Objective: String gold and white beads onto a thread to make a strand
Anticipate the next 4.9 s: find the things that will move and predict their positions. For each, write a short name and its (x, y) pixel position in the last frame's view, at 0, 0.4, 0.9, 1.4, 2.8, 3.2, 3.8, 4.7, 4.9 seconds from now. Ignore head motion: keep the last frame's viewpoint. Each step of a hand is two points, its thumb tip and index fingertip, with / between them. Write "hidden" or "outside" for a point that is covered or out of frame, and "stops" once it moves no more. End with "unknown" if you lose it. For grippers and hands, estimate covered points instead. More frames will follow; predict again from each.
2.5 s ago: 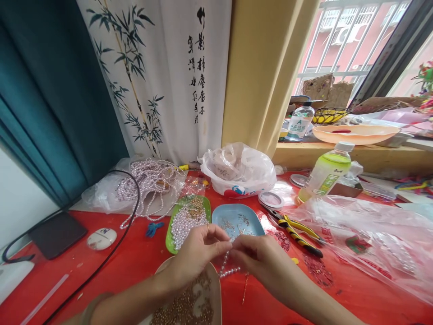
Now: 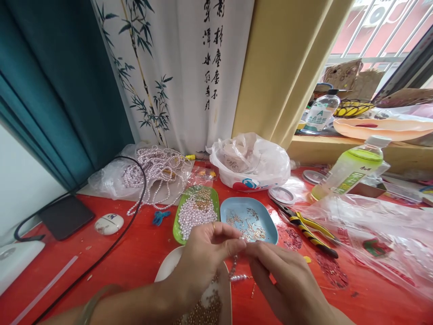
left hand: (245, 240)/(240, 239) (243, 228)/(248, 236) (239, 229)/(242, 238) (237, 226)/(237, 233) (245, 238)/(234, 225) (244, 244)/(246, 240) (246, 245)/(246, 252) (249, 257)/(248, 262) (252, 254)/(250, 256)
right hand: (254, 259)/(242, 265) (255, 249)/(246, 257) (256, 256)/(244, 261) (258, 264)/(250, 272) (258, 239)/(243, 216) (259, 239)/(252, 240) (259, 239)/(252, 245) (257, 246)/(254, 256) (260, 243)/(257, 251)

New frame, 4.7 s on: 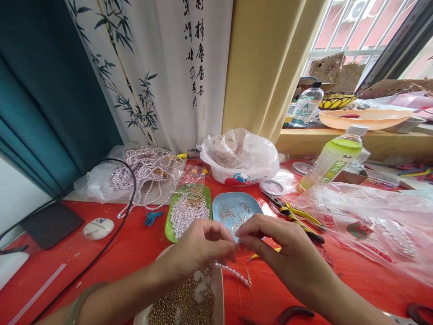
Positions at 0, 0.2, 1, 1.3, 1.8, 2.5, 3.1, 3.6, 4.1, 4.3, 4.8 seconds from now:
white pearl bead strand: (222, 265) (222, 266) (221, 266) (219, 266) (213, 267) stops
yellow tweezers: (267, 253) (267, 253) (267, 253) (267, 253) (267, 253) (267, 253) (263, 252) (247, 220) (243, 228) stops
left hand: (237, 248)/(235, 253) (239, 245)/(238, 247) (241, 245)/(238, 242) (240, 242)/(241, 240) (234, 239)/(232, 241) (233, 239)/(232, 235) (230, 232)/(230, 230) (229, 226)/(228, 225) (230, 229)/(228, 227) stops
right hand: (243, 237)/(240, 246) (246, 234)/(242, 241) (250, 223)/(248, 228) (251, 222)/(249, 229) (249, 226)/(245, 233) (246, 222)/(242, 225) (271, 252)/(260, 254) (247, 221)/(246, 229) (247, 230)/(247, 240) (246, 233)/(246, 242) (244, 229)/(247, 240)

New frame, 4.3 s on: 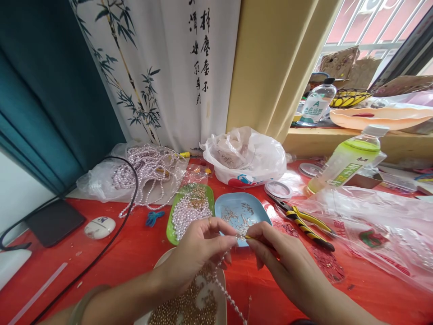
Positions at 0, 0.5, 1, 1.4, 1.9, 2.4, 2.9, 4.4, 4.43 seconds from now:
white pearl bead strand: (216, 276) (215, 275) (217, 277) (218, 277) (223, 279) (222, 278) (220, 273) (214, 266) (214, 266)
yellow tweezers: (248, 237) (248, 237) (250, 244) (250, 245) (269, 268) (276, 278) (271, 277) (268, 235) (268, 235)
left hand: (237, 238)/(234, 235) (236, 238)/(232, 235) (233, 239)/(228, 237) (231, 239)/(229, 241) (228, 241)/(232, 244) (234, 242)/(234, 239) (236, 239)/(236, 242) (234, 232)/(231, 233) (234, 232)/(231, 233)
right hand: (252, 241)/(252, 251) (250, 237)/(253, 248) (247, 247)/(249, 254) (248, 245)/(249, 254) (245, 244)/(250, 262) (245, 241)/(251, 256) (248, 241)/(256, 260) (254, 237)/(255, 253) (253, 238)/(253, 251)

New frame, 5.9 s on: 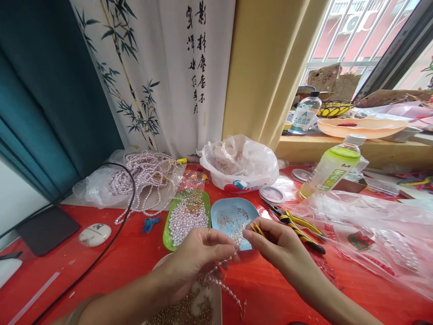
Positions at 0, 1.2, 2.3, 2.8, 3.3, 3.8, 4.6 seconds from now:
white pearl bead strand: (212, 277) (246, 284) (240, 261) (230, 269) (227, 263) (227, 267) (232, 275)
yellow tweezers: (258, 230) (293, 239) (286, 237) (280, 239) (274, 260) (267, 284) (267, 284)
left hand: (235, 246)/(235, 249) (268, 264)/(270, 268) (254, 228)/(257, 227) (258, 230)/(257, 230) (255, 226)/(257, 237) (255, 228)/(260, 235) (257, 233)/(263, 238)
right hand: (244, 231)/(253, 247) (266, 242)/(272, 255) (265, 238)/(278, 254) (261, 237)/(265, 254) (246, 271)/(252, 280) (258, 234)/(253, 235) (253, 246)/(254, 252)

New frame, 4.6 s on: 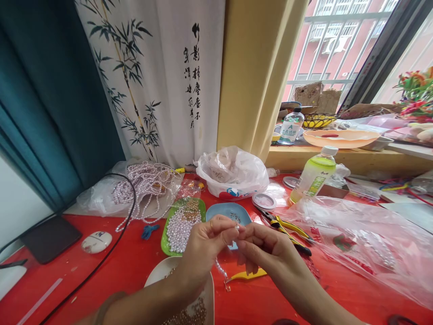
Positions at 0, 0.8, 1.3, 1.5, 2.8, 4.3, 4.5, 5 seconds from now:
white pearl bead strand: (219, 265) (219, 265) (218, 265) (217, 264) (219, 257) (236, 239) (238, 240) (239, 242)
left hand: (240, 230)/(245, 235) (239, 230)/(244, 232) (237, 229)/(240, 220) (237, 228)/(237, 214) (232, 222)/(245, 223) (240, 239)/(249, 235) (240, 239)/(249, 236) (243, 243)/(255, 248)
right hand: (236, 241)/(238, 247) (243, 248)/(237, 255) (245, 250)/(236, 251) (246, 251)/(235, 252) (239, 237)/(237, 242) (243, 252)/(241, 271) (245, 253)/(237, 268) (245, 258)/(238, 275)

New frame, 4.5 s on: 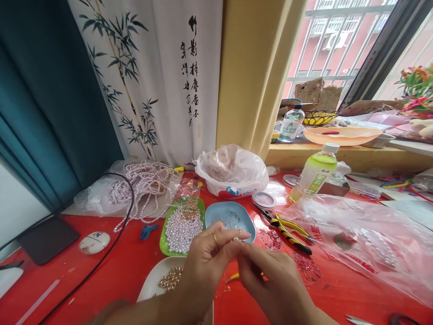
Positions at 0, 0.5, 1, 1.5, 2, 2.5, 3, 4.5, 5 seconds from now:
white pearl bead strand: (237, 240) (238, 243) (215, 260) (216, 256) (219, 251) (214, 281) (212, 271) (212, 273) (213, 275)
left hand: (239, 240)/(249, 236) (243, 244)/(254, 249) (228, 218)/(244, 226) (234, 224)/(232, 245) (238, 227)/(240, 238) (242, 237)/(239, 246) (240, 239)/(241, 249) (238, 236)/(237, 237) (245, 240)/(249, 241)
right hand: (245, 254)/(236, 269) (244, 259)/(238, 276) (248, 248)/(233, 246) (250, 233)/(239, 232) (258, 230)/(250, 237) (258, 238)/(243, 243) (260, 238)/(245, 241) (248, 236)/(237, 236) (262, 231)/(247, 231)

